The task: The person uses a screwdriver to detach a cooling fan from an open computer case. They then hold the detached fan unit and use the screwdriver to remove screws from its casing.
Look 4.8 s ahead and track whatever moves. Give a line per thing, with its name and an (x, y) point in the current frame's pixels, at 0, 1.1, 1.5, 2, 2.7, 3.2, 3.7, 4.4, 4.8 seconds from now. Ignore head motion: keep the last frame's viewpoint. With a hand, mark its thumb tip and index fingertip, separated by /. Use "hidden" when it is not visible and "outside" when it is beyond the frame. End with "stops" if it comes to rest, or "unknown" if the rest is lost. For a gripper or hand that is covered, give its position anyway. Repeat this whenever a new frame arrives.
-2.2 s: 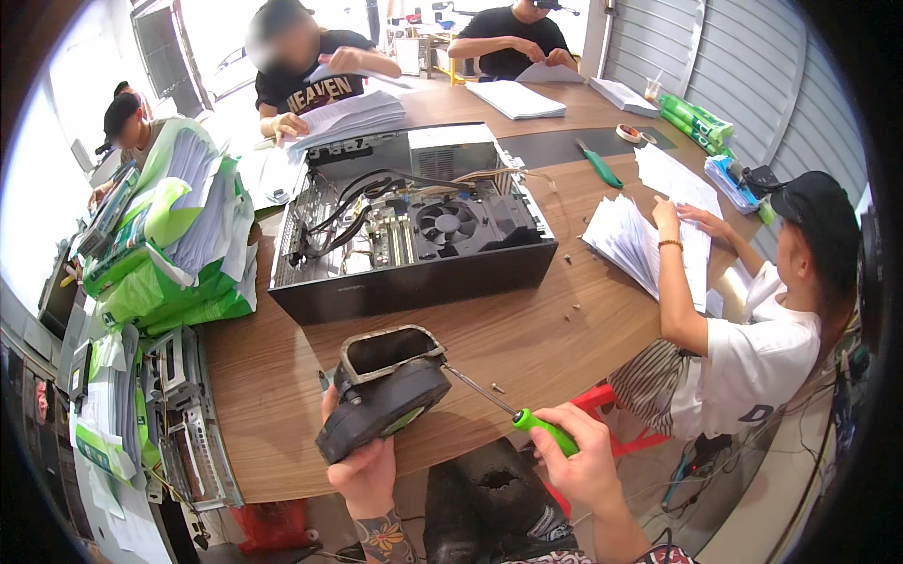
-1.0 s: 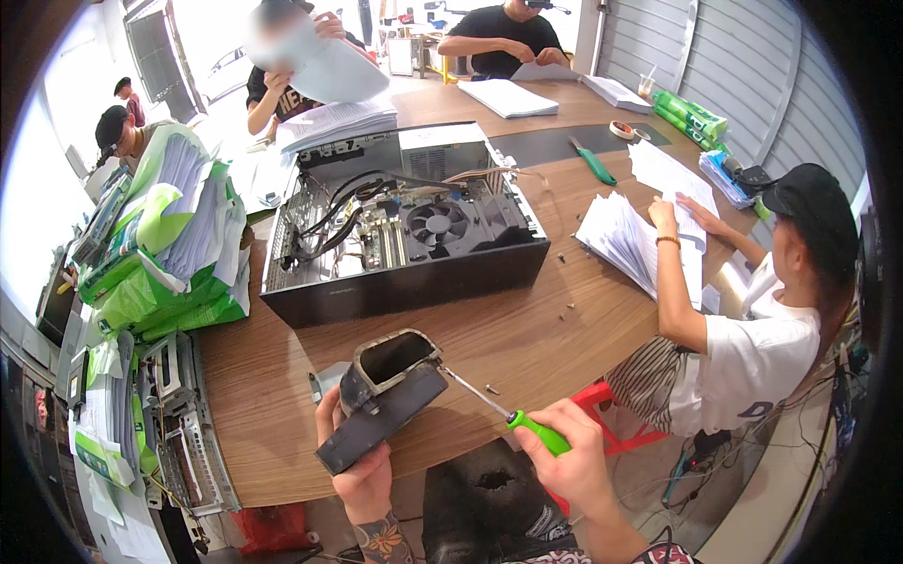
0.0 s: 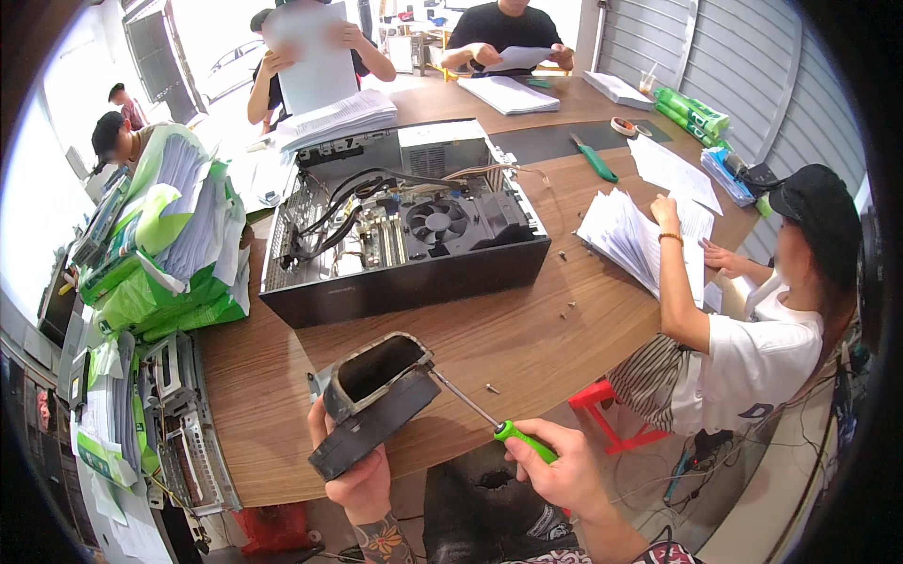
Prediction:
right hand: (505, 448)/(509, 435) (511, 452)/(512, 442) (507, 447)/(517, 431) (509, 458)/(505, 452) (506, 452)/(502, 449) (501, 453)/(507, 440) (506, 452)/(502, 451) (497, 456)/(506, 435) (521, 439)/(491, 468)

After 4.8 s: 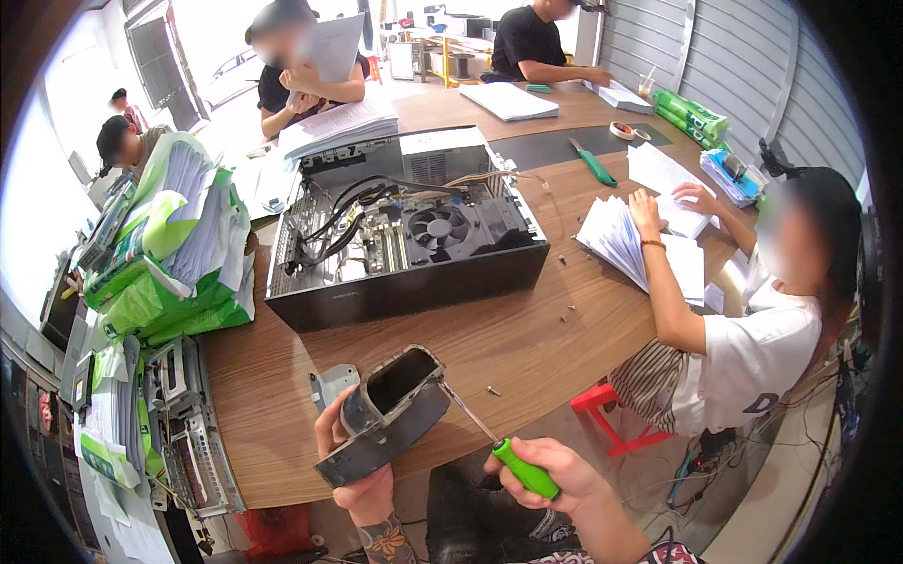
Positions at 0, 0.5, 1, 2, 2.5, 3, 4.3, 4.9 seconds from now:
left hand: (378, 474)/(333, 396) (371, 474)/(327, 396) (370, 476)/(327, 396) (378, 475)/(339, 395) (372, 473)/(335, 395) (372, 476)/(331, 395) (376, 476)/(334, 396) (404, 456)/(352, 385)
right hand: (521, 441)/(492, 469) (492, 450)/(504, 432) (496, 466)/(497, 453) (504, 457)/(502, 441) (494, 461)/(500, 443) (498, 451)/(483, 453) (499, 453)/(507, 431) (501, 446)/(507, 427)

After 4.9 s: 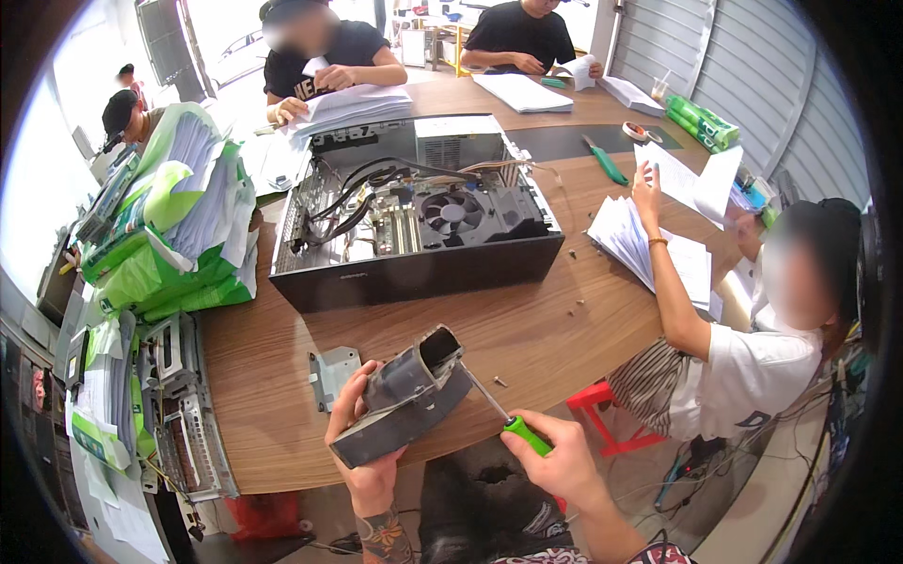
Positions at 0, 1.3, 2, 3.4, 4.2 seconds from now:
black blower fan with green label: (404, 399) (316, 367) (315, 373) hidden hidden
green-handled screwdriver: (514, 424) (504, 376) (562, 402) (579, 411) (573, 425)
left hand: (409, 444)/(358, 369) (280, 432)/(308, 376) (287, 432)/(299, 381) unknown
right hand: (506, 438)/(512, 419) (512, 388)/(510, 372) (550, 418)/(560, 397) (575, 420)/(582, 399) (570, 435)/(574, 414)

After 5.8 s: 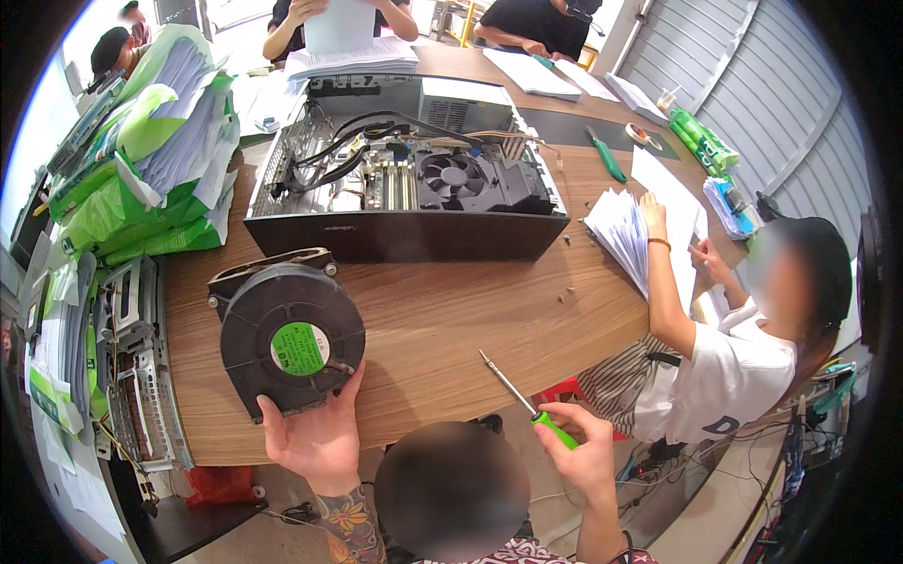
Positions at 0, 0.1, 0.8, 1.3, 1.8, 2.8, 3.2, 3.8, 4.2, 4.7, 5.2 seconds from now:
black blower fan with green label: (291, 336) (291, 335) (292, 336) (293, 336) (305, 332) (304, 329) (305, 326) (309, 324) (311, 323) (303, 321) (288, 324)
green-handled screwdriver: (540, 419) (540, 419) (539, 418) (538, 418) (535, 417) (514, 414) (491, 405) (486, 377) (431, 373) (419, 375) (403, 392)
small silver screw: (483, 354) (480, 354) (478, 353) (477, 355) (480, 364) (417, 388) (417, 388) (386, 393) (367, 396) (351, 392) (338, 405)
right hand: (536, 429)/(545, 410) (536, 429)/(544, 409) (534, 427)/(544, 408) (534, 427)/(543, 406) (533, 426)/(540, 404) (510, 427)/(521, 401) (467, 415)/(483, 391) (448, 392)/(457, 385) (383, 399)/(389, 388) (365, 397)/(371, 392) (352, 416)/(358, 407)

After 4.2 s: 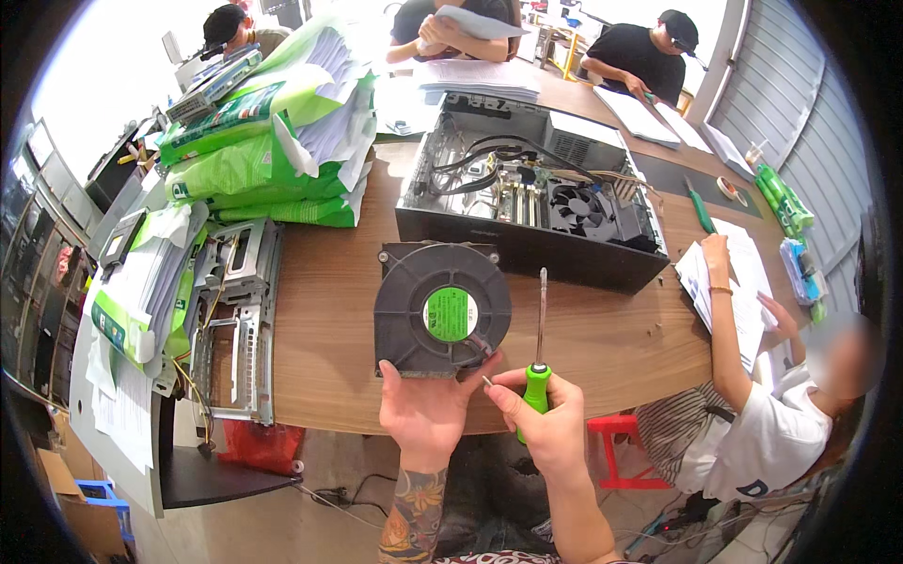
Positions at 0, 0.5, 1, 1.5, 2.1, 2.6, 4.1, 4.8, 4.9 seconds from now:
black blower fan with green label: (442, 310) (434, 307) (417, 308) (479, 309) (465, 327) (454, 343) (445, 350) stops
green-handled screwdriver: (538, 374) (528, 373) (512, 385) (575, 359) (578, 358) (567, 363) (542, 378) (542, 374) (541, 371)
small silver screw: (487, 381) (476, 374) (463, 383) hidden hidden hidden hidden hidden hidden
left hand: (375, 362)/(415, 316) (378, 353)/(423, 312) (365, 363)/(419, 322) (469, 384)/(449, 320) (474, 394)/(455, 332) (448, 381)/(448, 335) (440, 400)/(442, 337) stops
right hand: (491, 389)/(496, 381) (476, 385)/(480, 382) (461, 399)/(467, 392) (533, 359)/(533, 356) (533, 364)/(534, 358) (523, 377)/(527, 373) (513, 377)/(531, 368) (516, 379)/(521, 377) (518, 378)/(522, 376)

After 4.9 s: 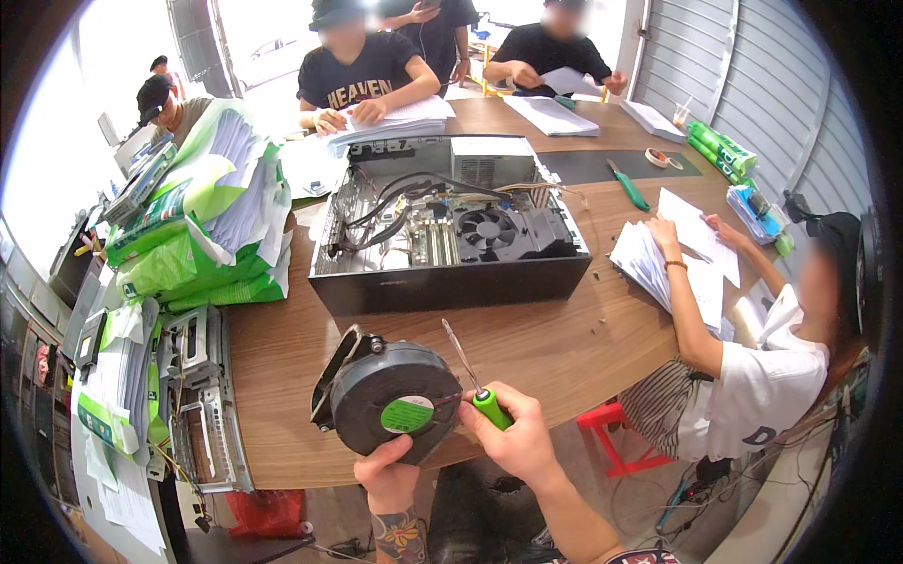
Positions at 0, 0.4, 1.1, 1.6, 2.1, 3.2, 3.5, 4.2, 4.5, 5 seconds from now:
black blower fan with green label: (392, 399) (393, 400) (396, 399) (394, 401) (397, 397) (335, 402) (349, 394) (366, 399) (373, 400) (374, 401)
green-handled screwdriver: (483, 398) (484, 397) (482, 394) (480, 401) (477, 391) (521, 427) (541, 446) (536, 457) (520, 449) (519, 450)
left hand: (397, 443)/(383, 389) (398, 444)/(382, 392) (403, 444)/(383, 393) (400, 443)/(385, 393) (412, 442)/(383, 393) (364, 435)/(340, 420) (350, 426)/(348, 400) (369, 440)/(367, 398) (380, 442)/(367, 395) (380, 444)/(364, 393)
right hand: (461, 409)/(466, 407) (463, 406)/(473, 407) (467, 401)/(474, 402) (464, 410)/(472, 403) (467, 401)/(473, 391) (513, 442)/(512, 421) (534, 465)/(538, 430) (540, 476)/(553, 450) (528, 471)/(539, 446) (525, 472)/(535, 446)

